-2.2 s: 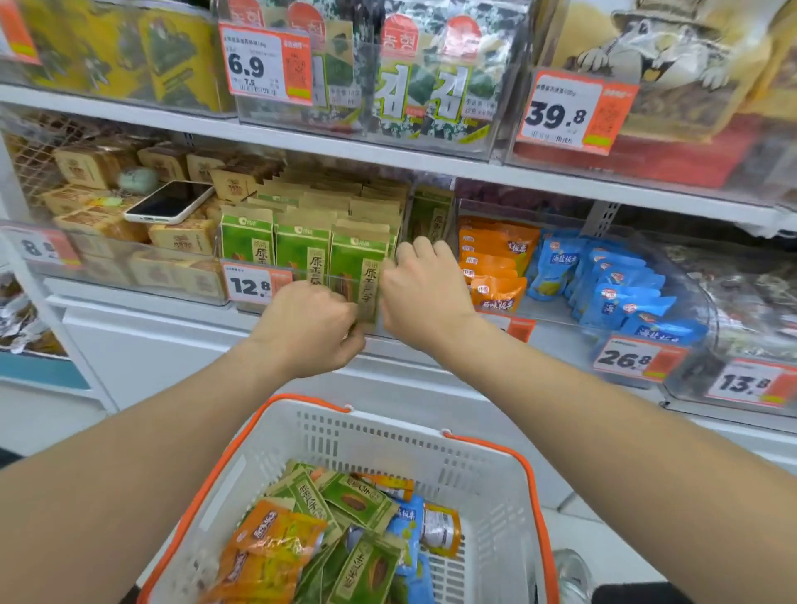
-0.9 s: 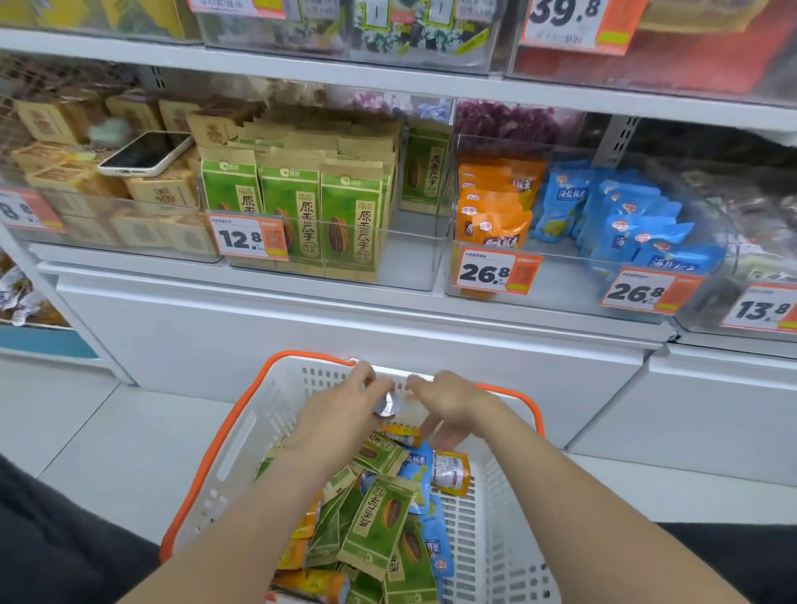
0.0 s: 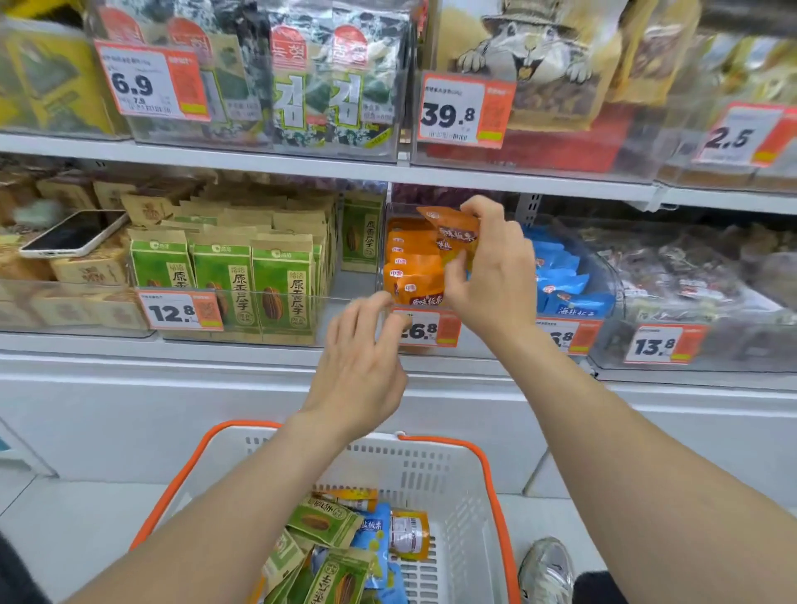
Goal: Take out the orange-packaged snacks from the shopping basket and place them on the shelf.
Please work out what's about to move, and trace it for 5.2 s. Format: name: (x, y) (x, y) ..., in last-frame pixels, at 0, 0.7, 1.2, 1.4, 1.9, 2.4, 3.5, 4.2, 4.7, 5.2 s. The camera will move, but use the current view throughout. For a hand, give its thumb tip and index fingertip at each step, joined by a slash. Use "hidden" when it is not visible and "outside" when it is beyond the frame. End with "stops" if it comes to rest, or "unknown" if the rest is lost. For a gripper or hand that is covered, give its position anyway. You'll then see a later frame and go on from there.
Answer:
orange snack pouch: (453, 237) (456, 257) (451, 258) (453, 256) (457, 257) stops
green sunflower seed packet: (339, 580) (339, 580) (339, 580) (339, 580) (339, 580) (339, 580) (328, 597) (336, 520) (327, 396) (315, 230)
left hand: (388, 362)/(399, 325) (460, 292)/(413, 251) (454, 288)/(415, 258) (461, 285)/(412, 255) (433, 294)/(401, 243) (351, 393)/(357, 377) outside/(279, 580) (313, 569)/(337, 509) (346, 402)/(345, 392) (341, 276)/(313, 218)
right hand: (467, 258)/(469, 209) (460, 248)/(463, 240) (475, 250)/(466, 240) (472, 255)/(480, 226) (449, 251)/(459, 235) (378, 366)/(389, 369) outside (311, 504)/(348, 485) (357, 367)/(377, 326) (335, 224)/(339, 205)

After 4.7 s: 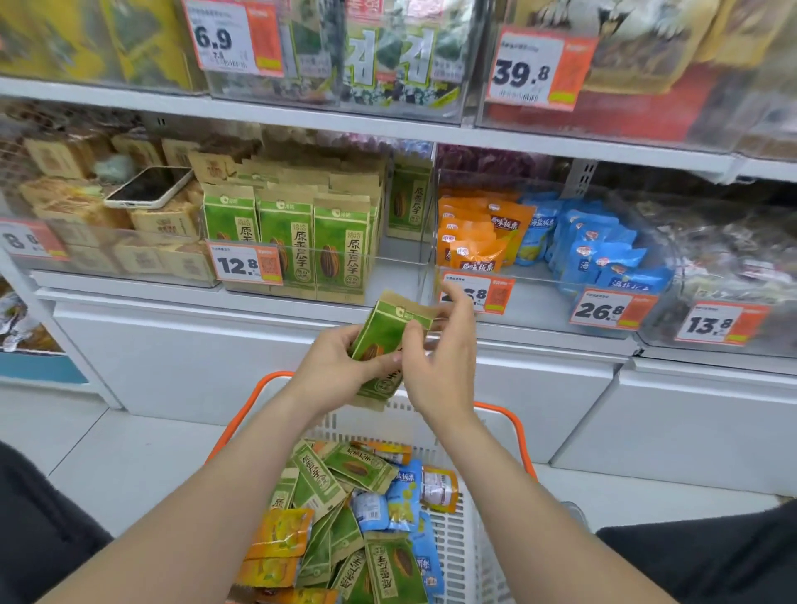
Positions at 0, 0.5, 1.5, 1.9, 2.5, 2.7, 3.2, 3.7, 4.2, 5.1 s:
green sunflower seed packet: (386, 347) (383, 182) (394, 186) (397, 187) (403, 177) (409, 225) stops
orange snack pouch: (279, 532) (279, 532) (279, 532) (279, 532) (279, 532) (279, 532) (279, 532) (266, 553) (293, 523) (420, 372)
left hand: (402, 356)/(400, 347) (405, 236)/(380, 178) (384, 233)/(351, 201) (380, 236)/(352, 202) (378, 245)/(349, 189) (366, 248)/(339, 225) (326, 391)/(315, 390) (274, 574)/(307, 490) (305, 558)/(321, 493) (397, 345)/(395, 346)
right hand: (414, 323)/(435, 286) (404, 183)/(410, 164) (410, 180)/(407, 160) (403, 224)/(408, 184) (402, 235)/(404, 218) (399, 233)/(403, 219) (363, 368)/(373, 372) (358, 472)/(358, 478) (359, 462)/(355, 461) (417, 403)/(408, 370)

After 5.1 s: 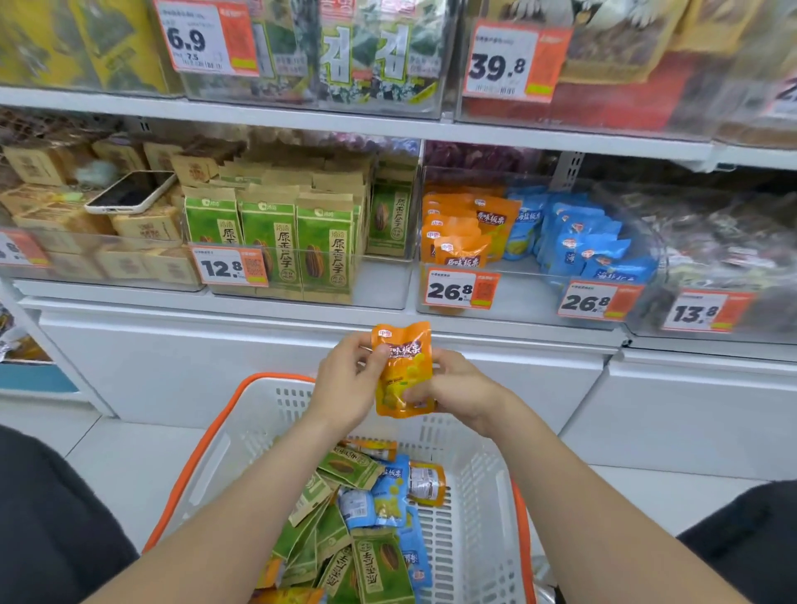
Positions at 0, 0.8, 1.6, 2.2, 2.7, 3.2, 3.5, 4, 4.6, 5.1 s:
orange snack pouch: (402, 369) (504, 207) (487, 232) (492, 232) (486, 230) (489, 222) (497, 221) stops
green sunflower seed packet: (381, 567) (381, 567) (381, 567) (381, 567) (381, 567) (381, 567) (381, 567) (381, 567) (389, 594) (406, 484)
left hand: (384, 343)/(382, 343) (455, 299)/(462, 274) (490, 255)/(449, 215) (485, 256)/(451, 215) (486, 254)/(450, 212) (487, 255)/(443, 206) (407, 286)/(409, 273) (349, 472)/(350, 470) (370, 579)/(414, 562) (432, 498)/(407, 465)
right hand: (405, 400)/(396, 367) (518, 217)/(505, 173) (498, 230)/(497, 206) (506, 236)/(526, 215) (505, 234)/(519, 220) (502, 230)/(508, 220) (436, 222)/(443, 208) (423, 429)/(424, 436) (437, 535)/(425, 525) (394, 443)/(400, 457)

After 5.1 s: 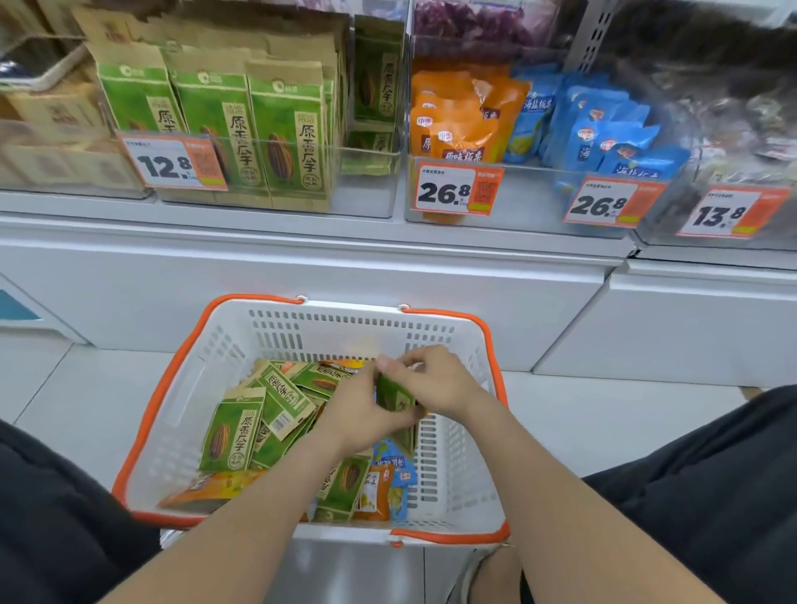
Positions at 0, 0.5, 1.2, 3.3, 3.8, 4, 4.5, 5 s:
green sunflower seed packet: (367, 152) (367, 152) hidden (368, 159) (365, 120) (364, 103) (362, 56) (370, 73)
green sunflower seed packet: (396, 401) (391, 304) (353, 73) (301, 210) (308, 200) (312, 200) (314, 187) (308, 191)
left hand: (423, 413)/(397, 383) (370, 281)/(373, 268) (353, 73)/(340, 91) (328, 196)/(313, 190) (330, 187)/(319, 184) (334, 186)/(322, 182) (335, 173)/(321, 170) (334, 176)/(317, 171)
right hand: (383, 362)/(390, 375) (392, 279)/(441, 226) (382, 57)/(376, 52) (370, 144)/(369, 79) unknown

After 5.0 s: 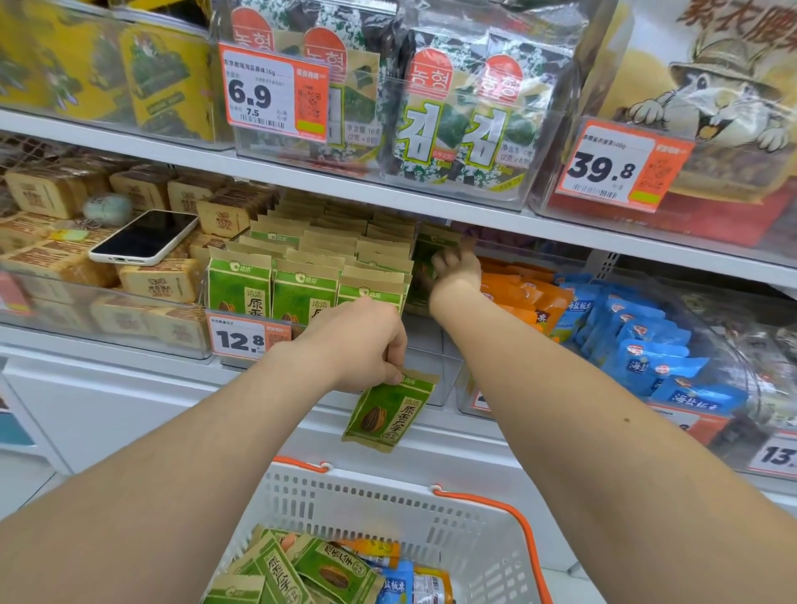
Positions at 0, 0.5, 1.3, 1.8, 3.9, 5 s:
green sunflower seed packet: (390, 408) (384, 406) (383, 406) (387, 402) (419, 278) (432, 264)
left hand: (402, 374)/(390, 372) (397, 371)/(387, 370) (396, 371)/(386, 368) (400, 365)/(391, 364) (415, 330)/(390, 268) (405, 333)/(388, 270)
right hand: (443, 312)/(427, 267) (439, 313)/(441, 267) (447, 321)/(422, 288) (441, 317)/(436, 309) (441, 259)/(438, 240) (438, 320)/(433, 307)

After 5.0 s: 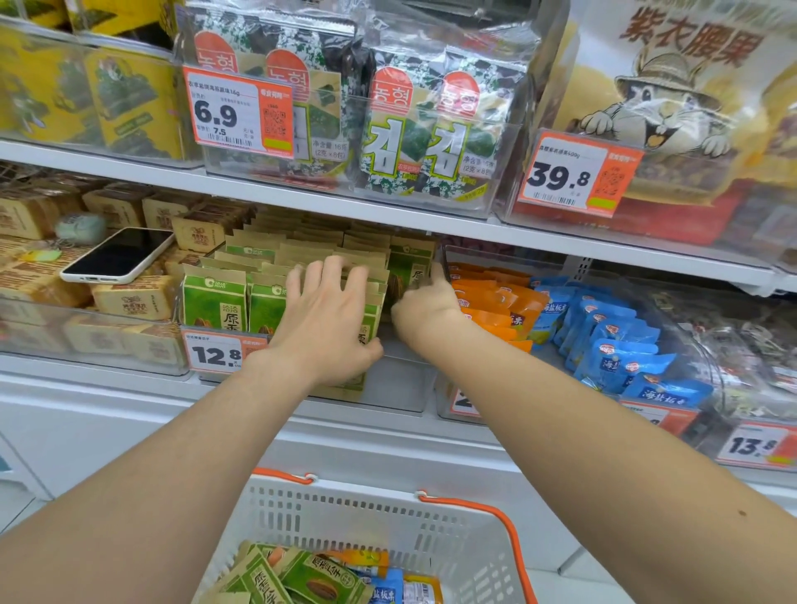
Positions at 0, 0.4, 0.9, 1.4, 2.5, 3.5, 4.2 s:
green sunflower seed packet: hidden hidden outside outside (382, 582) (405, 345) (412, 296)
left hand: (379, 342)/(362, 280) (384, 347)/(373, 342) (342, 596)/(351, 592) outside outside/(351, 542) (393, 354)/(388, 350) (390, 332)/(359, 283)
right hand: (415, 327)/(410, 315) (423, 379)/(419, 378) outside outside (400, 558)/(389, 565) (424, 354)/(412, 294) (432, 292)/(429, 260)

